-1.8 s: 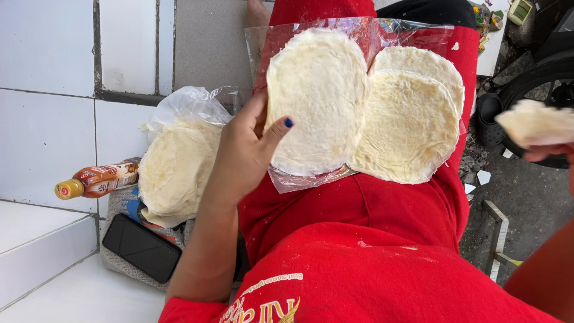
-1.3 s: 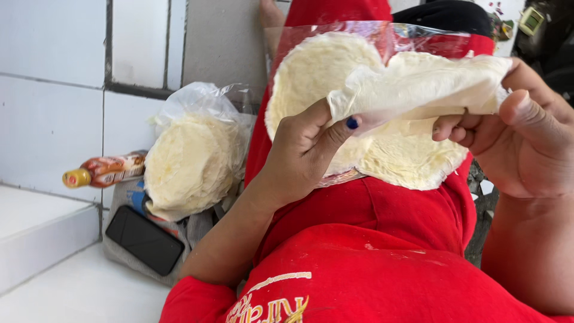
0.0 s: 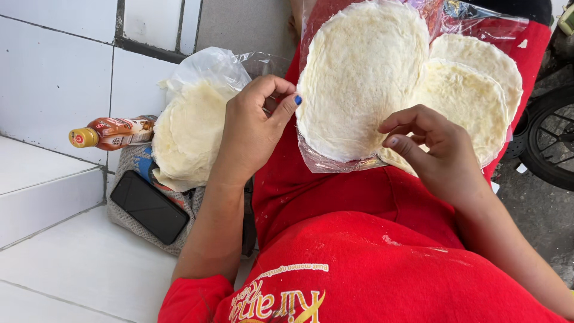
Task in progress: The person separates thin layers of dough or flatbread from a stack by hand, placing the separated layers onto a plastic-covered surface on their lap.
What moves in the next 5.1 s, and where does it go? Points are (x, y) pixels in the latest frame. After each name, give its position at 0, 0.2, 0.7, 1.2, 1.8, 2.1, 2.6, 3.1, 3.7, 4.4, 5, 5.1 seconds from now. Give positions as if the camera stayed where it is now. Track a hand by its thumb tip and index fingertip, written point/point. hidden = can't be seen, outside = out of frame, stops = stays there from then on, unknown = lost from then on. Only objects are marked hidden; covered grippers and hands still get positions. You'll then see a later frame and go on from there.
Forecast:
stack of round dough sheets: (361, 81) (369, 82) (382, 79) (374, 81) (377, 82) (378, 81) (378, 81) (383, 83) (387, 88) (380, 108) (394, 85) (372, 72)
thin round dough sheet: hidden hidden hidden hidden hidden hidden hidden hidden hidden hidden (409, 125) (447, 80)
left hand: (296, 99)/(297, 98) (310, 105)/(304, 110) (335, 111)/(332, 114) (326, 130)/(321, 116) (332, 131)/(329, 119) (333, 133)/(330, 118) (337, 144)/(329, 140) (310, 134)/(303, 136) (321, 124)/(322, 106) (334, 102)/(335, 102) (360, 97)/(374, 35) (338, 88)/(362, 52)
right hand: (391, 136)/(387, 129) (379, 139)/(376, 134) (351, 139)/(355, 134) (342, 132)/(342, 132) (347, 136)/(340, 135) (344, 137)/(340, 135) (344, 133)/(342, 136) (358, 139)/(354, 139) (363, 136)/(356, 139) (383, 119)/(393, 124) (404, 117)/(414, 99) (444, 98)/(463, 85)

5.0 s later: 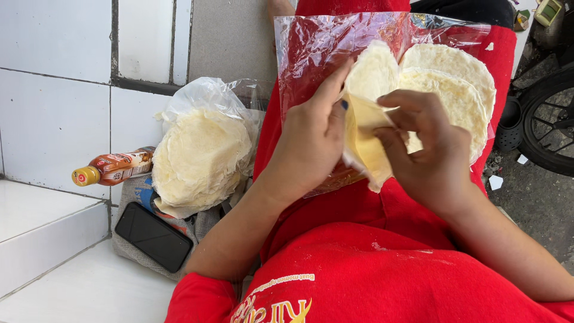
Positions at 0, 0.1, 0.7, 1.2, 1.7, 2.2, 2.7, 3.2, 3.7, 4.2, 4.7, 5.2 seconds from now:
stack of round dough sheets: (368, 99) (346, 89) (391, 115) (374, 144) (367, 147) (359, 156) (323, 130) (339, 120) (346, 116) (359, 107) (369, 97) (368, 90)
thin round dough sheet: (372, 139) (397, 97) (414, 110) (432, 146) (429, 139) (437, 160) (453, 97) (463, 106) stops
left hand: (338, 112)/(342, 56) (316, 107)/(333, 73) (363, 141)/(386, 100) (374, 125)/(393, 84) (357, 132)/(375, 104) (391, 134)/(356, 133) (265, 92)/(291, 89) (287, 105)/(306, 70) (311, 85)/(319, 77) (338, 64)/(332, 46) (331, 116)/(323, 123) (323, 114)/(328, 119)
right hand: (381, 127)/(387, 110) (415, 105)/(429, 93) (394, 108)/(429, 128) (436, 102)/(435, 108) (416, 117)/(457, 110) (418, 143)/(421, 145) (502, 67)/(502, 83) (472, 101)/(501, 78) (402, 115)/(393, 109) (415, 76)/(414, 75) (398, 39)/(387, 49) (348, 120)/(346, 119)

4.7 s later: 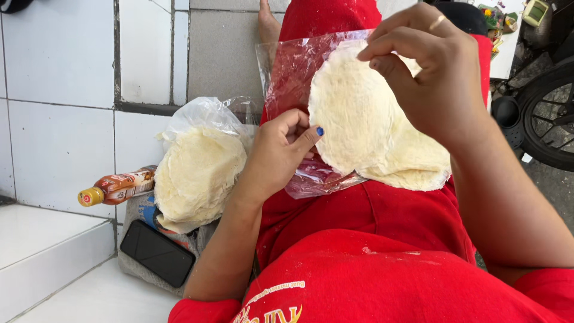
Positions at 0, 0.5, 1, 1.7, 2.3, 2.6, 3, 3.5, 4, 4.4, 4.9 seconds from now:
stack of round dough sheets: (352, 108) (352, 102) (353, 96) (351, 98) (339, 110) (343, 107) (345, 109) (345, 108) (345, 108) (344, 115) (345, 110)
left hand: (319, 127)/(312, 134) (312, 126)/(316, 131) (314, 129)/(318, 133) (306, 120)/(304, 120) (291, 139)/(294, 137) (285, 118)/(294, 114) (289, 96)/(295, 97) (296, 96)/(303, 97) (300, 94)/(305, 98) (306, 93)/(312, 99) (305, 105)/(311, 104)
right hand: (372, 55)/(362, 64) (336, 130)/(334, 130) (326, 135)/(332, 137) (339, 137)/(344, 127) (371, 100)/(365, 99) (355, 112)/(349, 118) (358, 122)/(345, 126) (344, 125)/(337, 128) (341, 128)/(334, 129) (349, 108)/(338, 74) (332, 111)/(329, 113)

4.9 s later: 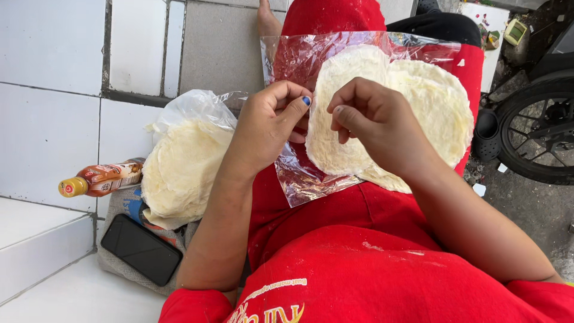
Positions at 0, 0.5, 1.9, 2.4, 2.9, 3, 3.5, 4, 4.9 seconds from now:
stack of round dough sheets: (348, 109) (351, 107) (363, 103) (362, 103) (368, 99) (367, 98) (373, 101) (368, 100) (372, 110)
left hand: (308, 103)/(314, 102) (313, 108)/(315, 111) (334, 141)/(330, 139) (314, 138)/(312, 136) (332, 127)/(340, 114) (335, 126)/(341, 119) (348, 127)/(355, 123) (334, 119)/(343, 76) (353, 117)/(358, 100)
right hand: (335, 110)/(333, 112) (316, 106)/(323, 114) (325, 150)/(352, 147) (357, 134)/(359, 127) (354, 122)/(355, 124) (360, 123)/(361, 124) (363, 123)/(370, 110) (374, 107)/(372, 108) (374, 99)/(383, 105)

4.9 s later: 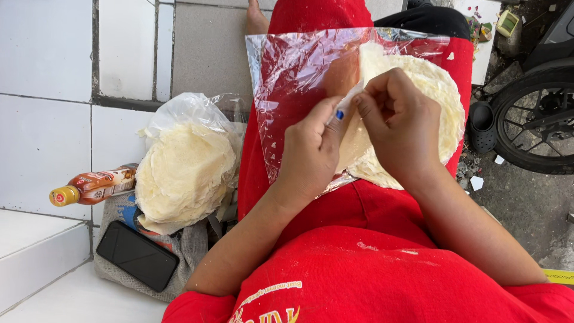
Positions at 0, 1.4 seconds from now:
left hand: (341, 116)/(346, 98) (308, 107)/(310, 100)
right hand: (362, 97)/(372, 102) (405, 89)/(381, 69)

